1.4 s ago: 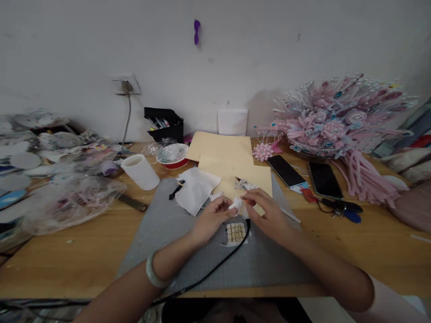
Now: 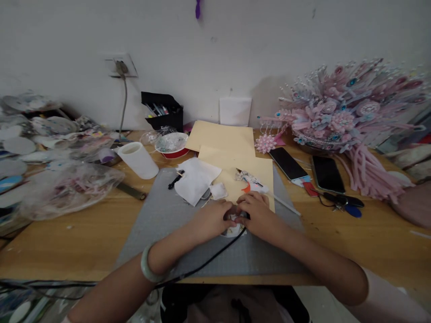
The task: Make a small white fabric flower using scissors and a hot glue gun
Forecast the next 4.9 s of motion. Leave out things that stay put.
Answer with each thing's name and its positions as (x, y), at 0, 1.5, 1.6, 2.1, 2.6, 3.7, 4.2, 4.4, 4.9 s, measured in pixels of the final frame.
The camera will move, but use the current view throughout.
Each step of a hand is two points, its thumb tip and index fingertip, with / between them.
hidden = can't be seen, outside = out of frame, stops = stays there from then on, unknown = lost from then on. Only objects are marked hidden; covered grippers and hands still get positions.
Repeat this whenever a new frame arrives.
small white fabric patch: (235, 222) (243, 196) (246, 191) (245, 191) (245, 192) (244, 191) (244, 190) (245, 189) hidden
white fabric square with gold beads: (234, 230) (242, 202) (245, 197) (245, 196) (244, 197) (246, 196) (245, 195) (246, 193) (241, 203)
small white fabric square: (218, 190) (218, 190) (218, 190) (219, 191) (222, 190) (223, 197) (226, 206) (228, 202) (236, 200)
left hand: (236, 225)/(233, 219) (242, 221)/(238, 228) (240, 236)/(236, 240) (222, 199)/(217, 185) (222, 198)/(219, 181) (233, 210)/(219, 183) (228, 214)/(224, 198) (230, 210)/(224, 198) (237, 209)/(235, 187)
right hand: (235, 220)/(237, 216) (247, 193)/(246, 197) (252, 188)/(250, 191) (250, 188)/(248, 189) (248, 188)/(247, 190) (248, 188)/(248, 190) (247, 188)/(248, 190) (249, 187)/(249, 189) (242, 198)/(240, 202)

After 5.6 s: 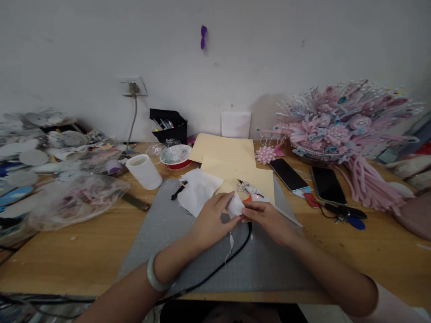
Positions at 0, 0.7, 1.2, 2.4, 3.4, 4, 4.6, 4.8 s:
white fabric square with gold beads: (238, 210) (236, 211) (237, 210) (237, 211) (235, 218) (239, 210) stops
small white fabric square: (235, 206) (235, 208) (236, 207) (237, 209) (235, 217) (239, 209) stops
left hand: (237, 217)/(236, 194) (237, 211)/(238, 205) (237, 210)/(238, 202) (238, 215)/(236, 207) (230, 201)/(230, 206) (236, 207)/(233, 214) (235, 206)/(239, 214) (234, 205)/(238, 215)
right hand: (242, 210)/(236, 209) (242, 208)/(241, 206) (243, 207)/(242, 207) (241, 212)/(242, 208) (239, 216)/(243, 216) (243, 207)/(242, 207) stops

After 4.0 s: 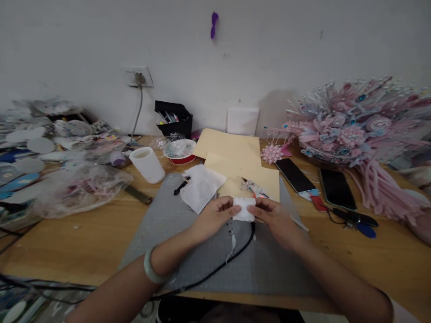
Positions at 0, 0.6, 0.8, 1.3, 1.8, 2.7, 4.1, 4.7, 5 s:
white fabric square with gold beads: (244, 210) (246, 215) (245, 213) (244, 211) (244, 218) (244, 213) (240, 220) (236, 219) (236, 219)
small white fabric square: (244, 209) (246, 214) (245, 211) (244, 210) (244, 217) (244, 212) (240, 219) (236, 218) (236, 218)
large white fabric sheet: (201, 187) (201, 187) (201, 187) (201, 187) (201, 187) (201, 187) (201, 187) (202, 183) (193, 170)
left hand: (241, 207)/(237, 214) (240, 206)/(243, 214) (238, 205)/(242, 215) (243, 212)/(243, 212) (245, 217)/(247, 216) (245, 213)/(246, 209) (232, 201)/(226, 183) (182, 182)/(184, 175) (174, 171)/(183, 170)
right hand: (249, 208)/(247, 207) (248, 208)/(246, 208) (247, 208)/(245, 210) (249, 210)/(251, 209) (248, 216)/(248, 219) (248, 212)/(247, 213) (245, 214)/(245, 218) (242, 213)/(242, 206) (217, 207)/(220, 209)

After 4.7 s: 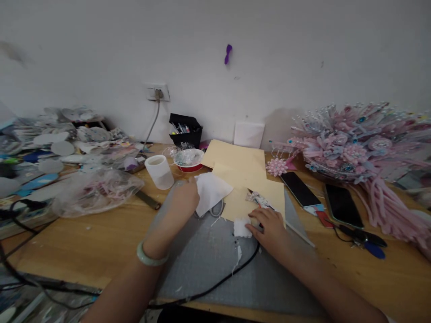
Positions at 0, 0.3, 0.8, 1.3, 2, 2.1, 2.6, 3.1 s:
large white fabric sheet: (211, 192) (204, 179) (196, 176) (199, 175) (202, 181) (202, 177) stops
silver scissors: (215, 206) (215, 206) (203, 197) (228, 192) (216, 192) (210, 191) (206, 194) (207, 196)
left hand: (191, 190)/(193, 184) (185, 179)/(194, 178) (183, 173)/(186, 170) (189, 178)/(187, 169) (191, 181)/(191, 172) (191, 181)/(192, 174) (188, 181)/(190, 177) (189, 181)/(191, 180)
right hand: (248, 224)/(248, 217) (224, 216)/(226, 219) (200, 201)/(206, 201) (232, 182)/(227, 203) (209, 195)/(210, 197) (204, 196)/(204, 197) (187, 210)/(183, 207) outside/(116, 293)

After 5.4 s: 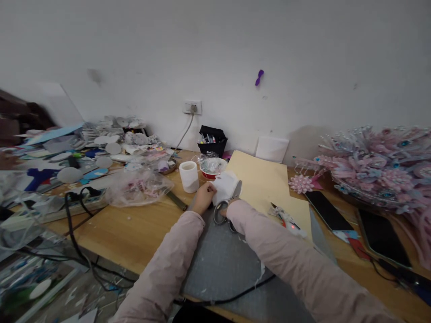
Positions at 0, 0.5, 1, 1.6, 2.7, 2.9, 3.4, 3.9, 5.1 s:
large white fabric sheet: (225, 187) (228, 185) (227, 184) (231, 184) (237, 191) (238, 191) (238, 192) hidden (246, 198)
silver scissors: hidden (253, 195) (257, 204) (254, 213) (252, 212) (252, 213) (254, 213) (253, 212) hidden
left hand: (214, 192)/(215, 191) (218, 192)/(219, 182) (223, 191)/(220, 179) (228, 191)/(222, 177) (237, 197)/(230, 178) (239, 197)/(227, 176) (238, 198)/(224, 175) unknown

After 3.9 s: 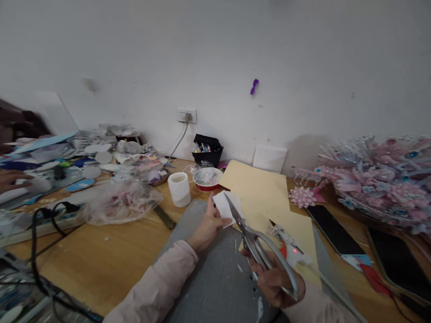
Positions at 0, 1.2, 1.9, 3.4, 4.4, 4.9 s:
large white fabric sheet: hidden (241, 214) (242, 216) (196, 211) (193, 221) (193, 221)
silver scissors: (248, 234) hidden (250, 235) (250, 231) (232, 224) (232, 224)
white fabric strip: hidden (225, 220) (226, 223) (212, 206) (216, 208) (267, 255)

